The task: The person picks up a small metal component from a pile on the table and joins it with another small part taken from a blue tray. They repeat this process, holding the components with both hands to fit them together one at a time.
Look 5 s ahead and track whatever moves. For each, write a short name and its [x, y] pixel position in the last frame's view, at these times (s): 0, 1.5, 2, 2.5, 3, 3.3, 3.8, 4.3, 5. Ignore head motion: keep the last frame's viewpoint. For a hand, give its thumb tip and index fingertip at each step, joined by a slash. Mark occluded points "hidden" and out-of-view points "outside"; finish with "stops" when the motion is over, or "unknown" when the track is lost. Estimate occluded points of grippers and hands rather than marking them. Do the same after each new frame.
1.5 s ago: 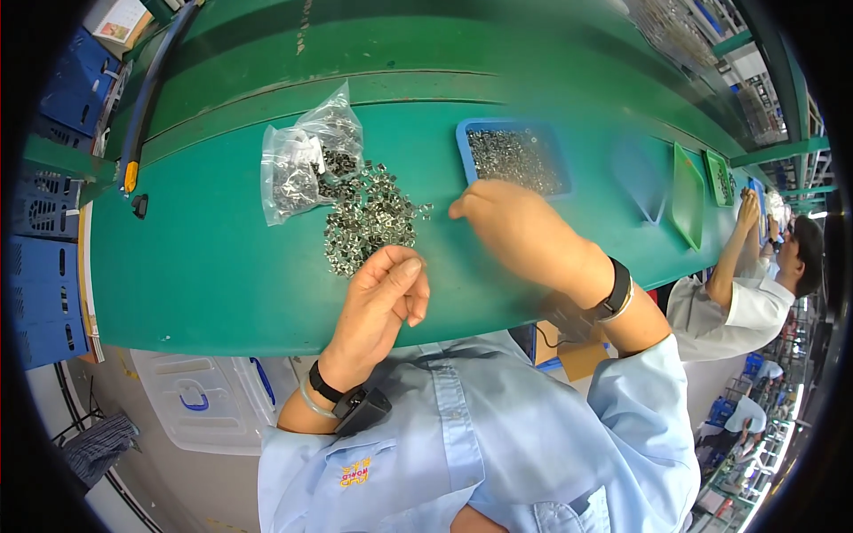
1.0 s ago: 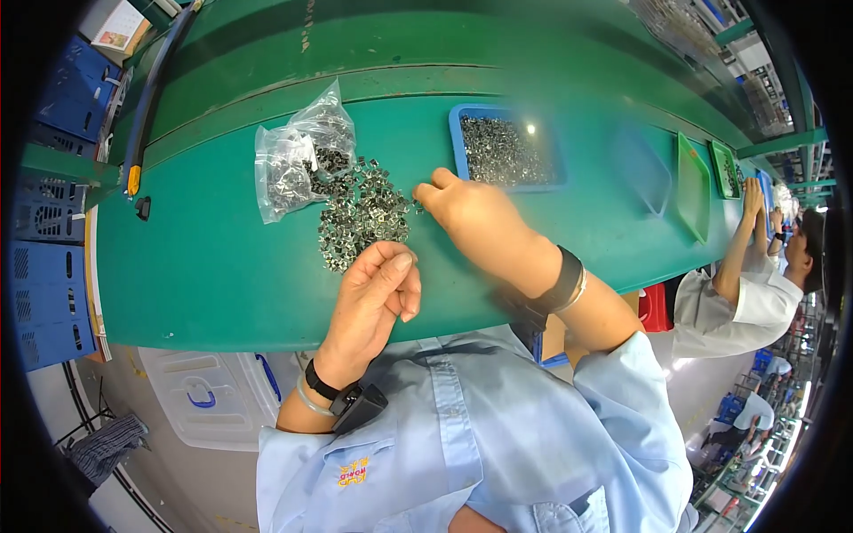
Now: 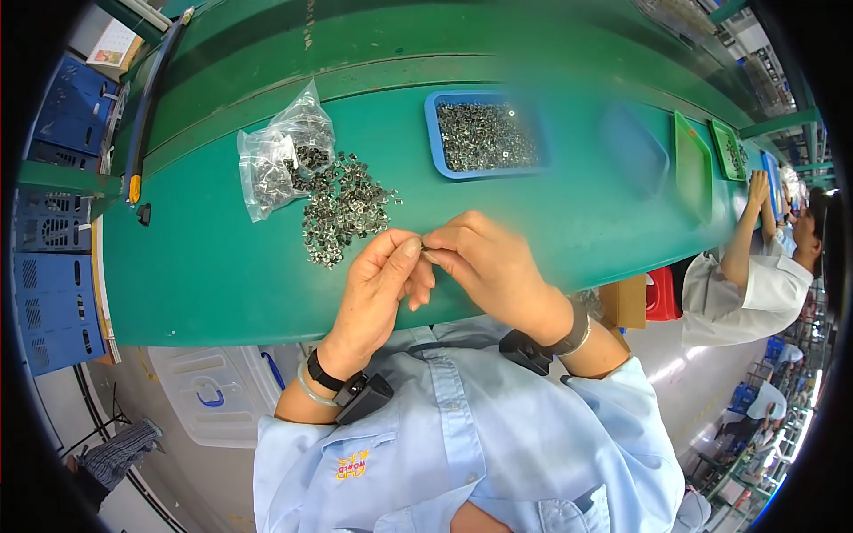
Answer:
small dark metal component: [424, 248] [437, 261] [436, 264] [442, 258] hidden hidden hidden hidden hidden
small dark metal component: hidden hidden hidden hidden [398, 201] [388, 199] [416, 253] [431, 254] [440, 262]
left hand: [408, 240]/[426, 251] [415, 253]/[429, 260] [418, 256]/[423, 262] [422, 251]/[435, 261] [411, 260]/[424, 261] [393, 260]/[406, 262] [403, 248]/[419, 246] [415, 248]/[433, 255] [425, 252]/[433, 257]
right hand: [435, 256]/[433, 240] [443, 269]/[446, 255] [439, 270]/[440, 261] [446, 264]/[447, 257] [498, 160]/[489, 146] [426, 211]/[406, 198] [430, 257]/[423, 245] [439, 260]/[443, 248] [443, 269]/[447, 256]

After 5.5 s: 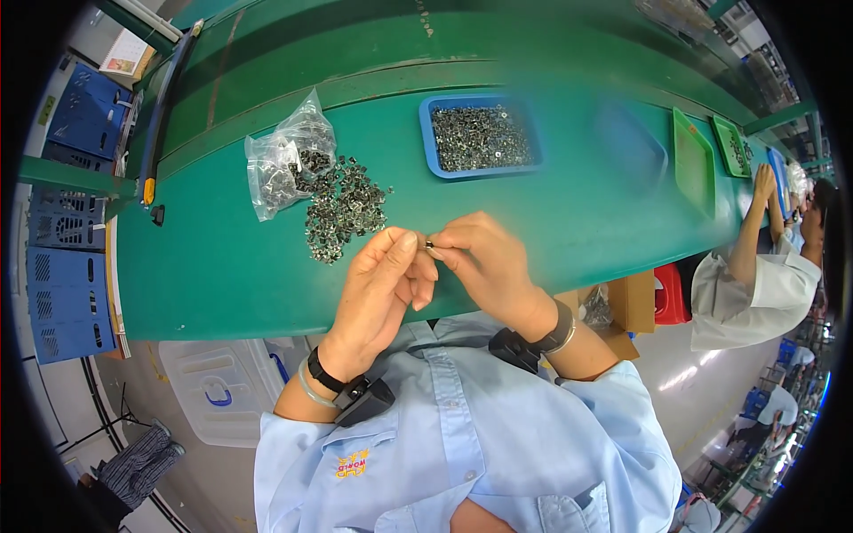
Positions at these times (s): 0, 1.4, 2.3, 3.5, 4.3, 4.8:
small dark metal component: [391, 189] [391, 189] [395, 203] [428, 237] [427, 242] [426, 244]
left hand: [414, 238]/[423, 247] [422, 241]/[433, 252] [384, 249]/[397, 252] [411, 233]/[431, 238] stops
right hand: [437, 252]/[439, 242] [444, 252]/[445, 242] [410, 212]/[408, 198] [439, 246]/[437, 228] [438, 253]/[437, 235] [440, 251]/[440, 239]

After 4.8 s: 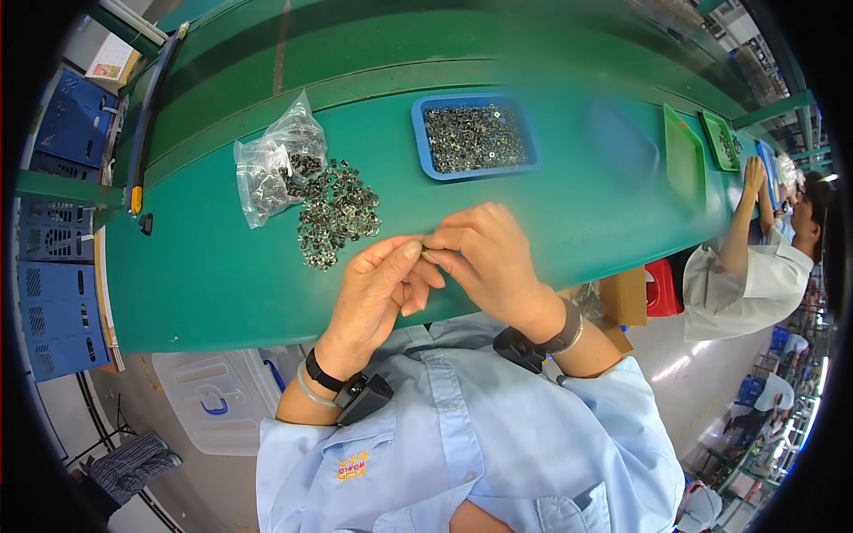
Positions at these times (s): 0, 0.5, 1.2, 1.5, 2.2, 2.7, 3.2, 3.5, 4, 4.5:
small dark metal component: [424, 248] [424, 253] [432, 258] [436, 258] [435, 264] [432, 271] [434, 261] [434, 257] [438, 254] hidden
left hand: [409, 242]/[430, 247] [410, 246]/[427, 249] [415, 252]/[423, 260] [416, 252]/[422, 262] [413, 257]/[422, 265] [418, 261]/[417, 268] [411, 248]/[423, 260] [414, 253]/[423, 258] [420, 251]/[425, 250] [398, 276]/[409, 276]
right hand: [437, 254]/[438, 242] [435, 261]/[438, 246] [438, 265]/[441, 251] [439, 267]/[443, 250] [441, 268]/[443, 259] [435, 275]/[440, 264] [436, 264]/[438, 253] [435, 263]/[439, 252] [438, 255]/[442, 248] [449, 170]/[442, 158]

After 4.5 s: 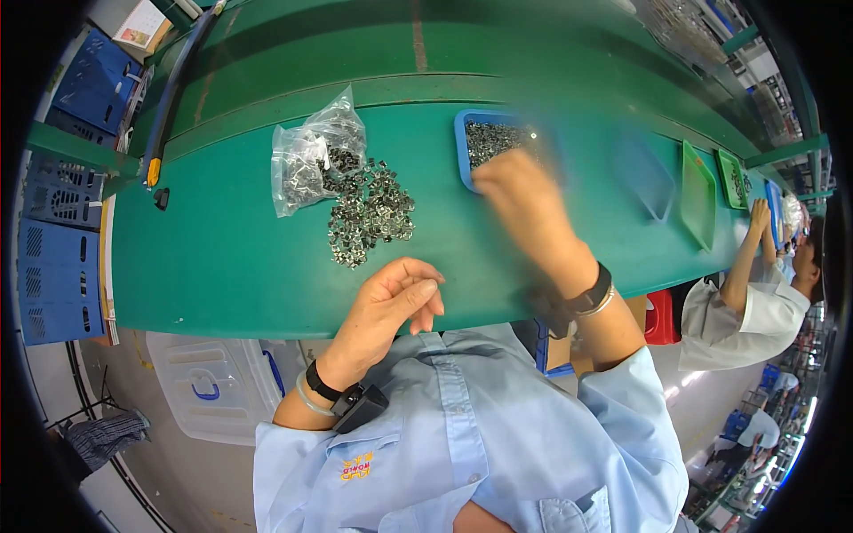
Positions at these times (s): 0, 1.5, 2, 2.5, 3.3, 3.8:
small dark metal component: hidden [455, 257] [465, 263] [466, 261] [470, 264] [471, 271]
left hand: [430, 282]/[439, 283] [441, 256]/[452, 256] [451, 256]/[462, 262] [456, 256]/[462, 258] [458, 257]/[460, 262] [454, 262]/[461, 267]
right hand: [487, 184]/[483, 172] [463, 262]/[461, 250] [471, 267]/[474, 255] [473, 268]/[478, 255] [475, 269]/[478, 260] [474, 278]/[477, 268]

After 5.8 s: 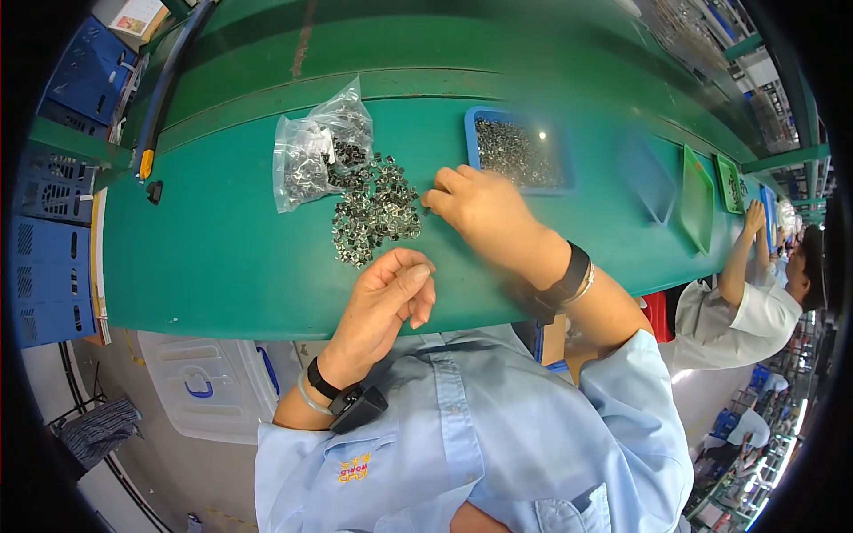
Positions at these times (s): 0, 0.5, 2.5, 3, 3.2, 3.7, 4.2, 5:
small dark metal component: [425, 207] [465, 262] [496, 275] [492, 282] [491, 284] [497, 275] hidden hidden
small dark metal component: hidden hidden hidden hidden hidden hidden [427, 212] [455, 257]
left hand: [419, 266]/[428, 268] [446, 253]/[460, 259] [467, 263]/[473, 271] [469, 269]/[468, 276] [470, 270]/[467, 277] [470, 270]/[476, 274] [449, 276]/[455, 278] [439, 252]/[450, 252]
right hand: [443, 212]/[435, 201] [466, 267]/[472, 253] [483, 281]/[490, 271] [481, 286]/[487, 278] [480, 288]/[487, 280] [485, 283]/[491, 272] [533, 177]/[538, 167] [459, 265]/[461, 248]

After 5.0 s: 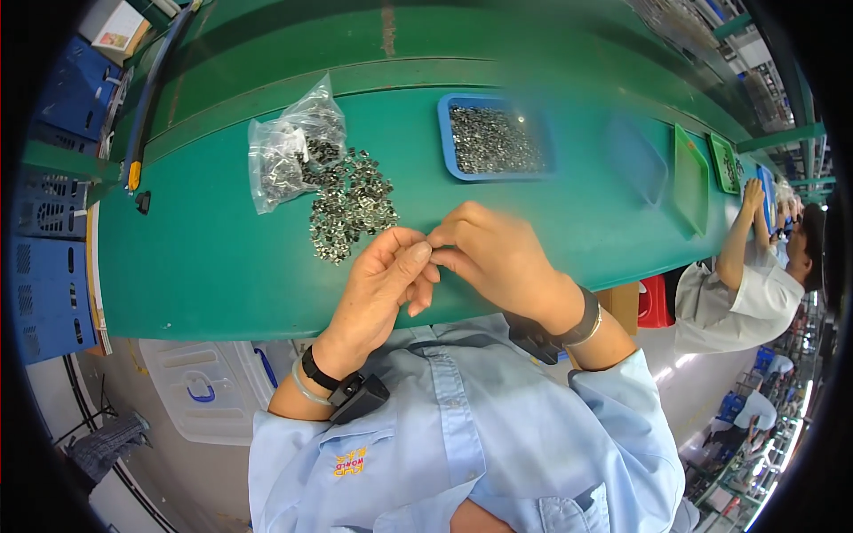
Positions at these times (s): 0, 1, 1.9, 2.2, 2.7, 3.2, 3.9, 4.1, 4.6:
small dark metal component: [432, 248] [453, 262] [463, 262] [460, 269] [456, 276] [456, 273] [457, 267] hidden hidden
left hand: [417, 244]/[429, 243] [437, 256]/[445, 260] [444, 255]/[452, 263] [441, 263]/[448, 269] [442, 265]/[441, 272] [439, 266]/[444, 271] [442, 261]/[447, 264] [435, 259]/[445, 263] [402, 279]/[412, 282]
right hand: [438, 256]/[438, 238] [455, 267]/[461, 254] [467, 266]/[471, 255] [463, 276]/[467, 264] [456, 280]/[461, 272] [459, 281]/[463, 272] [458, 272]/[463, 268] [495, 221]/[497, 216] [428, 222]/[410, 209]

